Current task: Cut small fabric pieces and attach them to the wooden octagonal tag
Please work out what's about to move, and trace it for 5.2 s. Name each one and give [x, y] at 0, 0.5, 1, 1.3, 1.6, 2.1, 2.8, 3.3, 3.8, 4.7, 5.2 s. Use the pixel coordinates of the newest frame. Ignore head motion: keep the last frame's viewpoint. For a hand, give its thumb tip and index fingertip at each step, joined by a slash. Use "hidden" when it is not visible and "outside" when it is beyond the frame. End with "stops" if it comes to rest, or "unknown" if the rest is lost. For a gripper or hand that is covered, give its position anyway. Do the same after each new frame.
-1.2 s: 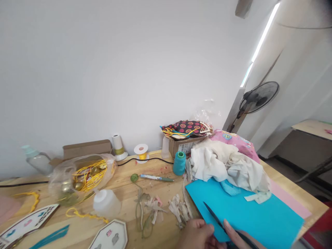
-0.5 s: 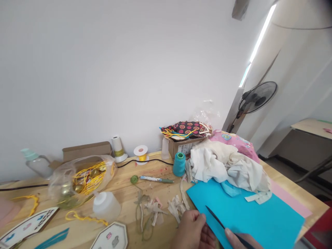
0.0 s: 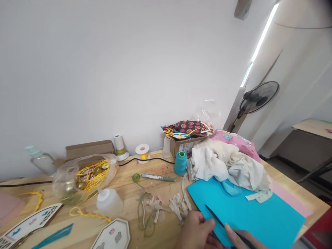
black-handled scissors: hidden [234, 235] [237, 215] [230, 206] [230, 207] [227, 204] [225, 204] [199, 212] [170, 220] [174, 219] [174, 219]
left hand: [215, 214]/[211, 220] [212, 216]/[209, 220] [213, 212]/[209, 222] [212, 212]/[206, 219] [213, 215]/[205, 220] [212, 214]/[205, 220] [217, 233]/[212, 245] unknown

